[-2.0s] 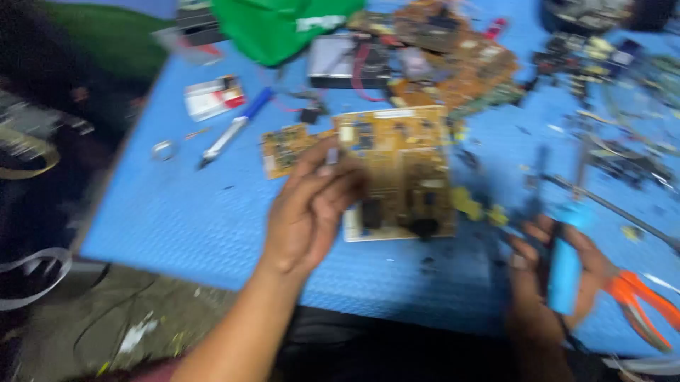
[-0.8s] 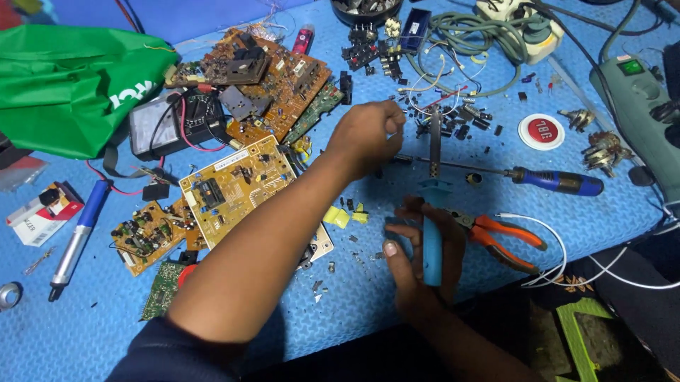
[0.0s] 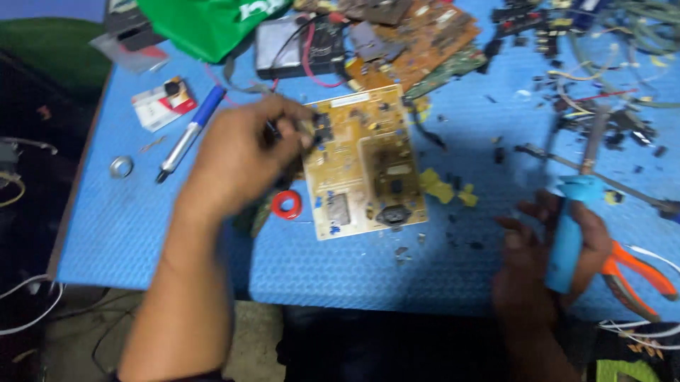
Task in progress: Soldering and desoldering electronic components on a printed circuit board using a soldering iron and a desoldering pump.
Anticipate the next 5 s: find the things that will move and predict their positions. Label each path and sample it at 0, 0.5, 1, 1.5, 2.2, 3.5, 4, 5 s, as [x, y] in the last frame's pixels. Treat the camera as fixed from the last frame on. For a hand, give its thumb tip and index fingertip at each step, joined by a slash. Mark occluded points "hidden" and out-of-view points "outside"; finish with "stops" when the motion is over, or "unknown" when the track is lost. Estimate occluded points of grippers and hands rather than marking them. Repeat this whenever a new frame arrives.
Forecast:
blue soldering iron: [574, 212] [552, 206] stops
left hand: [296, 138]/[309, 120] [354, 224]/[336, 181] [370, 213]/[374, 196] [374, 209]/[373, 199] [363, 148]/[370, 153] [388, 128]/[407, 124] [384, 130]/[407, 118] [407, 140]/[397, 146]
right hand: [512, 231]/[581, 212] [503, 228]/[558, 203] [506, 229]/[559, 204] [503, 231]/[556, 204] stops

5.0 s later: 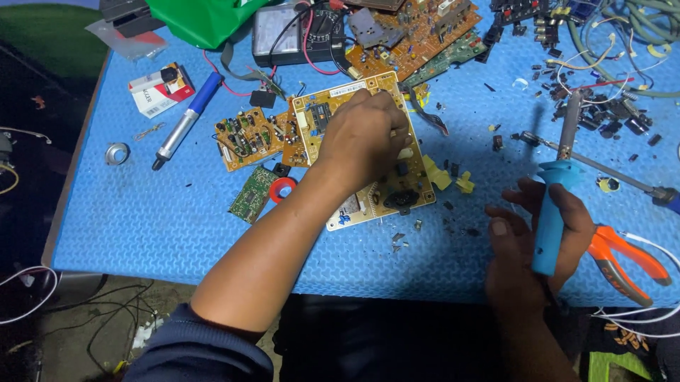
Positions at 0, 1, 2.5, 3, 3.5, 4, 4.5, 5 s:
blue soldering iron: [556, 195] [548, 195] [543, 196] [545, 195] [541, 196] [522, 181] [544, 190] [546, 203]
large yellow and green circuit board: [367, 159] [355, 152] [372, 126] [353, 115] [361, 111] [375, 128] [420, 124] [412, 112]
left hand: [408, 136]/[397, 142] [351, 220]/[341, 182] [357, 222]/[346, 186] [350, 197]/[328, 165] [353, 192]/[331, 156] [364, 220]/[348, 179] [386, 229]/[375, 186] [411, 211]/[398, 171]
right hand: [500, 225]/[560, 192] [501, 220]/[552, 190] [495, 224]/[548, 185] [499, 220]/[549, 187] [495, 222]/[546, 188] [501, 213]/[529, 169] [509, 207]/[554, 177] [494, 219]/[556, 204]

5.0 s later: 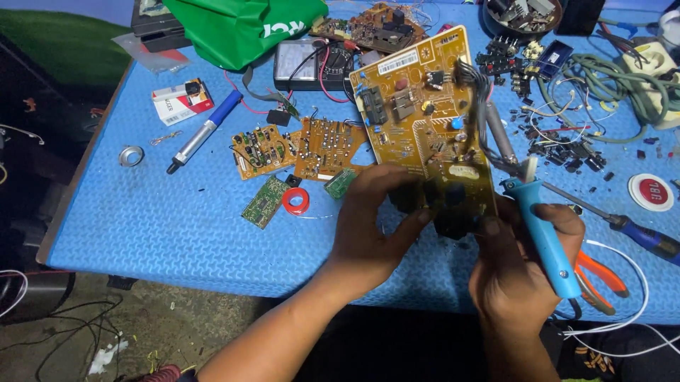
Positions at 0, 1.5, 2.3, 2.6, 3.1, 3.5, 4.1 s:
blue soldering iron: [533, 212] [464, 218] [494, 243] [489, 257] [495, 258] [507, 220] [481, 217]
large yellow and green circuit board: [427, 133] [385, 169] [375, 162] [376, 163] [379, 161] [380, 165] [384, 170]
left hand: [426, 213]/[417, 179] [364, 191]/[388, 177] [322, 154]/[335, 167] [324, 158]/[342, 164] [329, 156]/[331, 167] [331, 157]/[323, 167] [329, 154]/[327, 158]
right hand: [491, 226]/[541, 213] [407, 268]/[461, 222] [499, 256]/[496, 241] [491, 260]/[486, 233] [493, 261]/[486, 256] [503, 224]/[499, 202] [484, 218]/[472, 204]

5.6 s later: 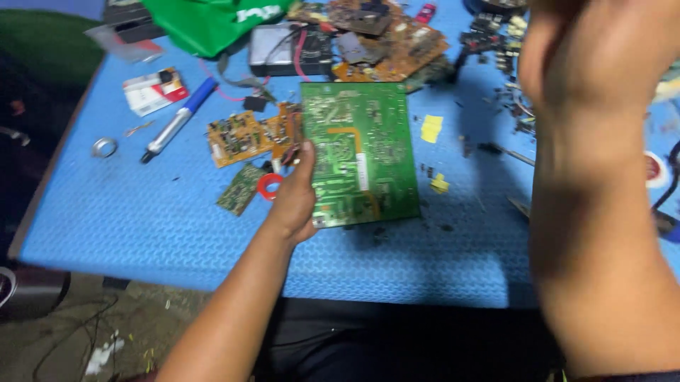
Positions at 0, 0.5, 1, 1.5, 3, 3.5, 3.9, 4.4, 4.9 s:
blue soldering iron: hidden [456, 116] [446, 144] [467, 132] [447, 133] [457, 126] [455, 130] [469, 124] [461, 131]
large yellow and green circuit board: [360, 154] [368, 152] [366, 150] [368, 148] [337, 115] [339, 130] stops
left hand: [310, 131]/[339, 143] [324, 147]/[334, 133] [322, 143]/[332, 128] [320, 145]/[330, 129] [303, 138]/[311, 119] [311, 143]/[314, 135] [324, 149]/[299, 159] [177, 135]/[180, 124] [183, 135]/[173, 131]

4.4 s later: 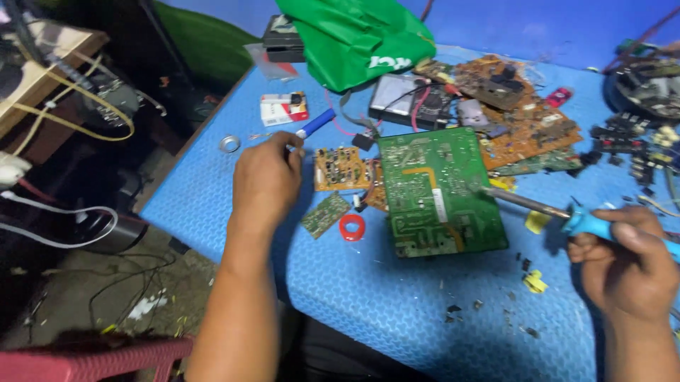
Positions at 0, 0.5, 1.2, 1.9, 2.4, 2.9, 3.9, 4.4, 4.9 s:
blue soldering iron: [590, 225] [579, 230] [577, 229] [582, 229] [579, 229] [582, 226] [554, 232] [543, 235] [541, 234]
blue and silver desoldering pump: [297, 136] [294, 138] [304, 169] [289, 172] [279, 176] stops
thin solder wire: hidden hidden hidden [396, 271] hidden hidden [398, 187] [408, 203] [416, 203]
left hand: [299, 153]/[303, 143] [295, 148]/[287, 142] [311, 177]/[307, 168] [389, 274]/[391, 262] [288, 186]/[280, 162] [395, 273]/[407, 266] [404, 191]/[413, 188] [406, 208]/[419, 206] [422, 205]/[430, 203]
right hand: [620, 232]/[597, 215] [601, 234]/[581, 222] [600, 231]/[583, 221] [607, 234]/[585, 222] [604, 229]/[585, 219] [607, 227]/[588, 218] [567, 232]/[554, 222] [554, 236]/[544, 228] [546, 231]/[541, 227]

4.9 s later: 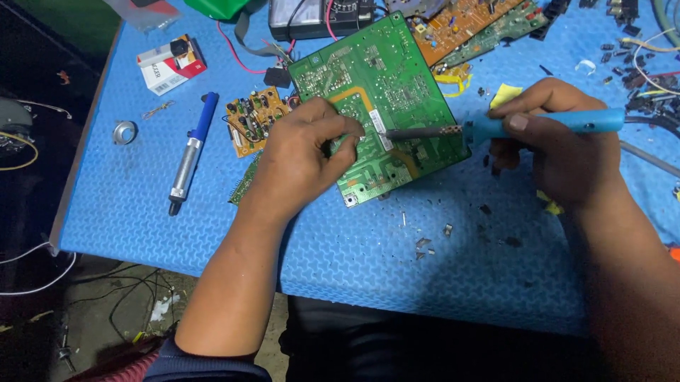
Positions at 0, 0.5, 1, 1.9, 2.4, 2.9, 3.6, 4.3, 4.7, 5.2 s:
blue soldering iron: [505, 127] [497, 131] [495, 136] [494, 140] [493, 139] [495, 138] [493, 140] [493, 143] [494, 145] [492, 156]
thin solder wire: [345, 138] [333, 135] [325, 132] [326, 148] [327, 148] [326, 147] [332, 149] [329, 144] stops
left hand: [353, 137]/[362, 133] [336, 133]/[352, 125] [330, 129]/[346, 123] [335, 143]/[343, 141] [335, 149]/[346, 143] [335, 147]/[347, 141] [337, 147]/[350, 144] [338, 145]/[349, 135] [336, 146]/[344, 137] [336, 145]/[344, 140]
right hand: [510, 121]/[503, 118] [500, 125]/[496, 122] [496, 128]/[495, 128] [496, 133]/[495, 132] [495, 133]/[491, 130] [495, 132]/[493, 131] [496, 133]/[493, 132] [494, 136]/[489, 132] [493, 141]/[487, 135] [482, 153]/[483, 143]

